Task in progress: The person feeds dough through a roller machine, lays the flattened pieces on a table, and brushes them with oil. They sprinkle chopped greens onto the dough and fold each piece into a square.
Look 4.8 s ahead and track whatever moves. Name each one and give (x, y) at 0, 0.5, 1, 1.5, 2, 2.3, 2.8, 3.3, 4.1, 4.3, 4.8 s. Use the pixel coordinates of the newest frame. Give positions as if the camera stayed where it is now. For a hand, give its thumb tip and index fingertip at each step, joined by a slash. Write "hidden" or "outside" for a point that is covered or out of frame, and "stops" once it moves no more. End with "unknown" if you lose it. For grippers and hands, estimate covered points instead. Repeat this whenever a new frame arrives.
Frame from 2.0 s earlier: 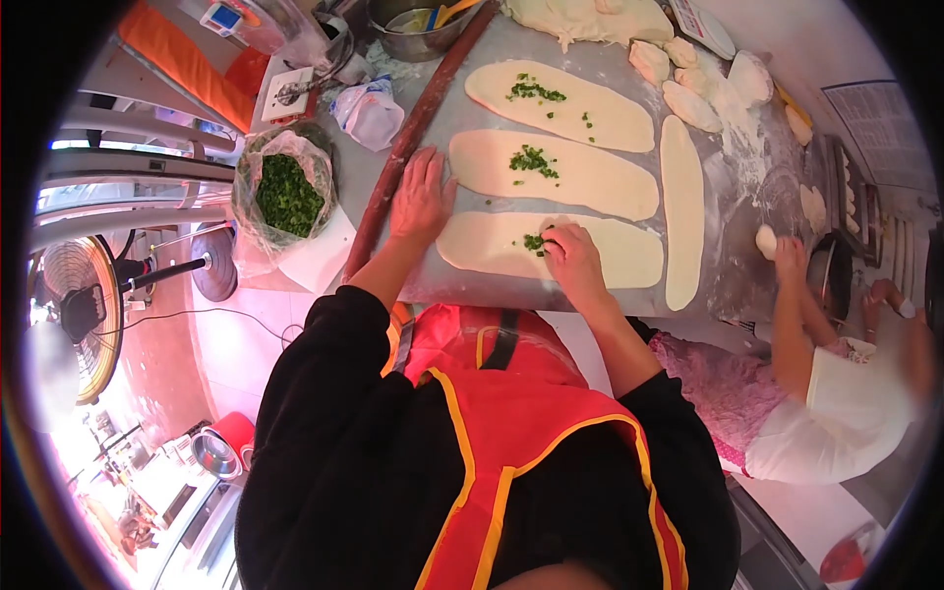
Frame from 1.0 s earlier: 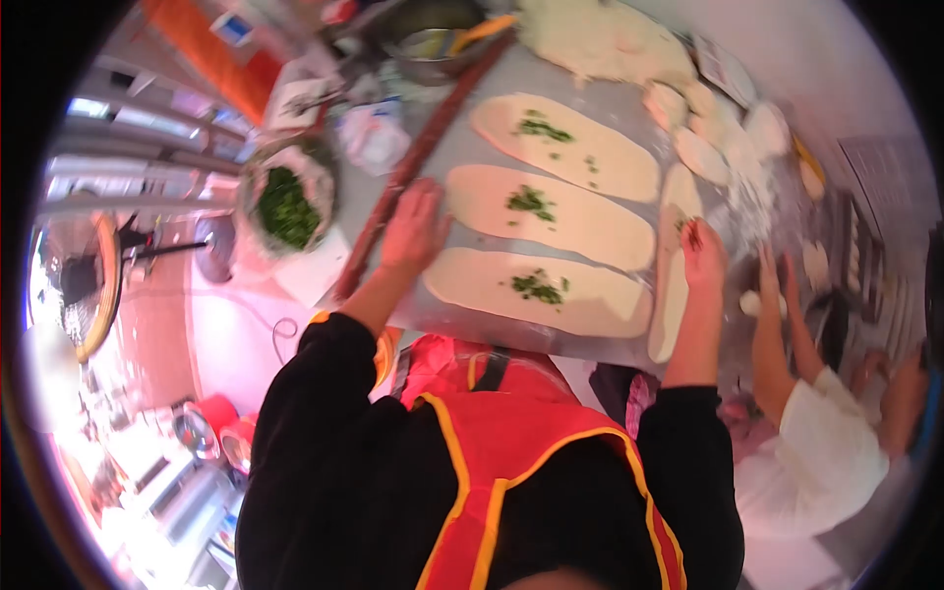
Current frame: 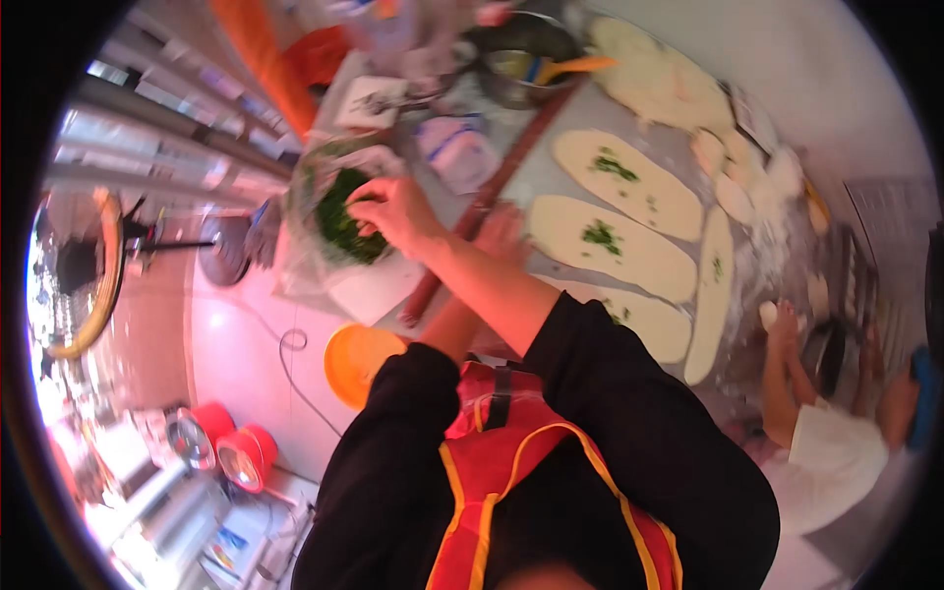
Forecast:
pinch of chopped greens: (356, 215) (711, 273) (713, 282) stops
left hand: (525, 243)/(517, 214) (536, 245)/(531, 213) (530, 243)/(529, 214) (562, 275)/(559, 264) (571, 237)/(573, 229) (528, 243)/(526, 217) stops
right hand: (358, 208)/(356, 203) (710, 277)/(711, 267) (722, 294)/(725, 280) (723, 298)/(725, 282) (720, 292)/(729, 274) (648, 286)/(668, 255) (565, 274)/(591, 234) (576, 271)/(600, 234) (604, 195)/(628, 167) (595, 190)/(614, 160) (634, 225)/(657, 199)

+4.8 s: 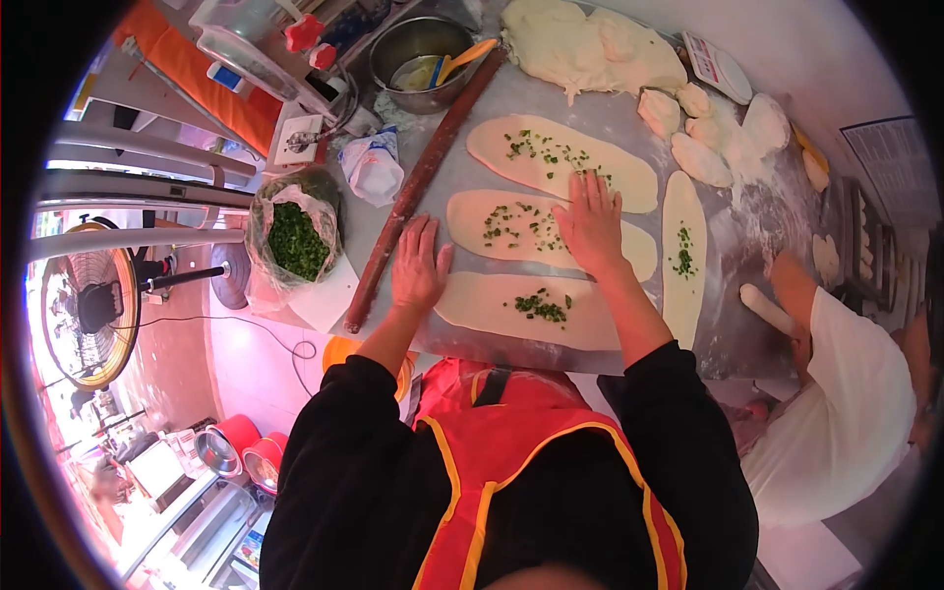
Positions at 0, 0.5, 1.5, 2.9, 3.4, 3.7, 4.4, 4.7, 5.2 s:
right hand: (562, 206)/(586, 174) (572, 290)/(592, 251) (560, 347)/(584, 317) (668, 312)/(690, 288) (638, 261)/(657, 235) (593, 275)/(608, 244) (576, 311)/(586, 283) (525, 344)/(533, 315) (523, 351)/(535, 316)

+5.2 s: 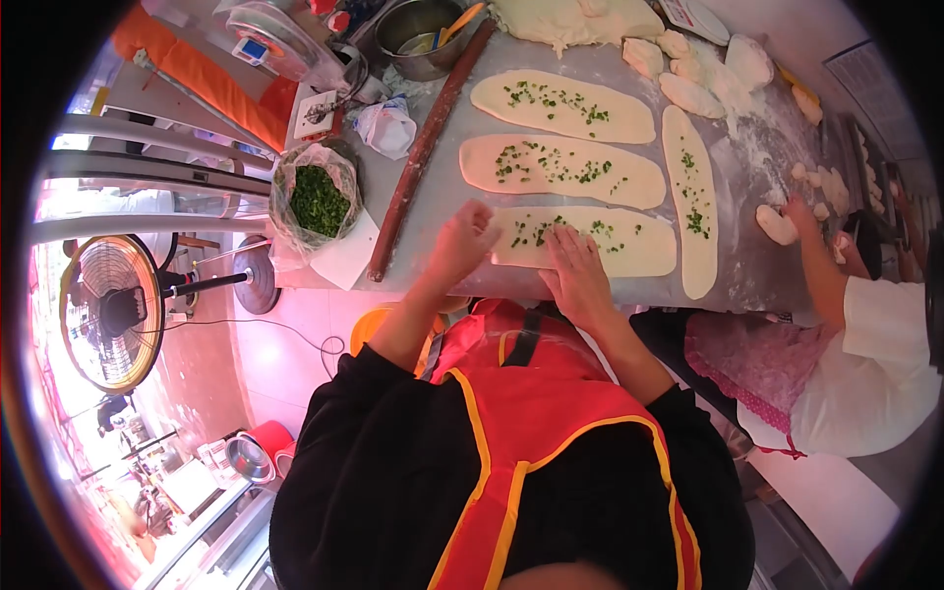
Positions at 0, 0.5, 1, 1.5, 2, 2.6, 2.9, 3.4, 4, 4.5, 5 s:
flattened oval dough sheet: (575, 242) (593, 241) (593, 241) (594, 240) (597, 241) (619, 241) (623, 242) stops
left hand: (498, 228)/(487, 217) (523, 243)/(527, 218) (518, 251)/(523, 222) (512, 237)/(506, 226) (524, 231)/(514, 231) (575, 227)/(572, 211) (580, 255)/(587, 227) (554, 247)/(557, 225) (565, 236)/(566, 232) (572, 249)/(583, 234) (560, 236)/(561, 222)
right hand: (545, 272)/(553, 235) (550, 269)/(563, 226) (548, 247)/(554, 222) (568, 229)/(559, 223) (537, 256)/(551, 220) (605, 240)/(607, 226) (621, 247)/(630, 226) (574, 253)/(598, 214) (588, 255)/(607, 219) (588, 260)/(603, 225) (644, 237)/(637, 226)

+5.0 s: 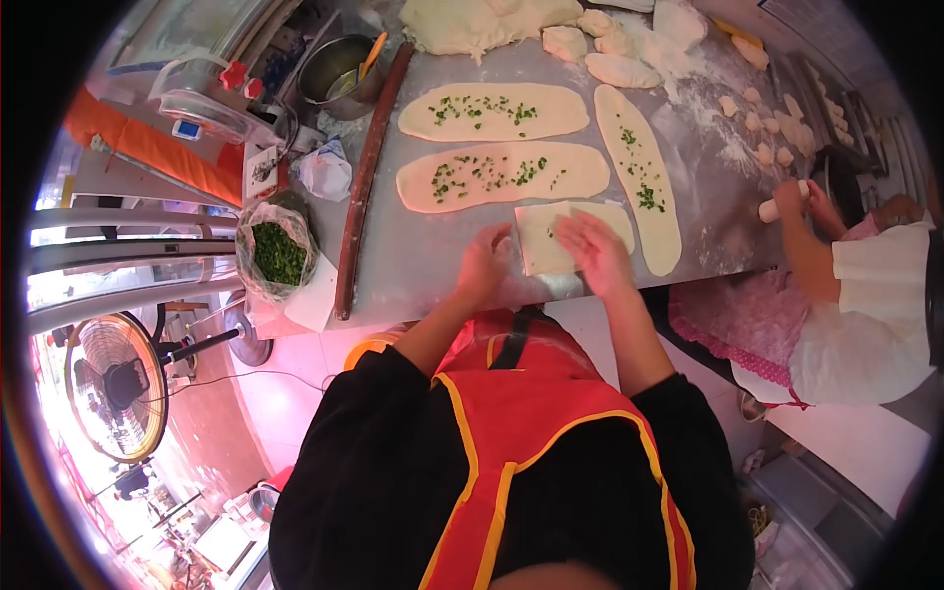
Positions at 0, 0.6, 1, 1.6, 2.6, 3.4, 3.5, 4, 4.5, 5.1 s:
flattened oval dough sheet: (572, 237) (573, 237) (571, 237) (547, 235) (546, 243) stops
flattened oval dough sheet: (503, 174) (503, 174) (503, 174) (503, 174) (506, 173) (525, 174) (528, 173) (546, 170) (555, 175) (533, 168)
left hand: (505, 242)/(504, 228) (513, 240)/(510, 236) (530, 263)/(539, 243) (496, 256)/(501, 240) (424, 177)/(410, 180) (465, 180)/(444, 183) (468, 178)/(448, 181) (504, 176)/(497, 154) (523, 179)/(521, 153) (494, 172)/(495, 161)
right hand: (589, 226)/(581, 216) (630, 237)/(635, 223) (624, 234)/(634, 228) (541, 247)/(545, 230) (550, 224)/(550, 193) (478, 180)/(476, 157) (480, 171)/(477, 160) (531, 164)/(532, 151) (598, 168)/(609, 157) (509, 167)/(514, 145)

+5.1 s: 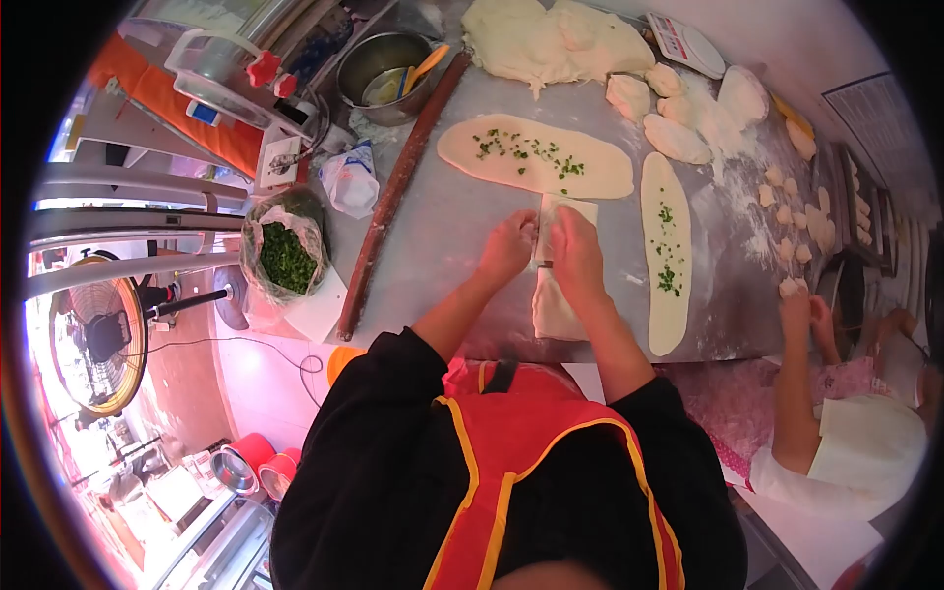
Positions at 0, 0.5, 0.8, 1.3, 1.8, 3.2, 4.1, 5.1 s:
flattened oval dough sheet: (535, 156) (536, 157) (540, 156) (559, 158) (557, 155) (570, 156) (580, 165) (565, 153)
left hand: (529, 228)/(531, 214) (455, 150)/(433, 142) (460, 143)/(444, 137) (526, 145)/(521, 139) (496, 145)/(480, 135) (532, 160)/(533, 154) (564, 167)/(572, 151) (552, 182)/(549, 146)

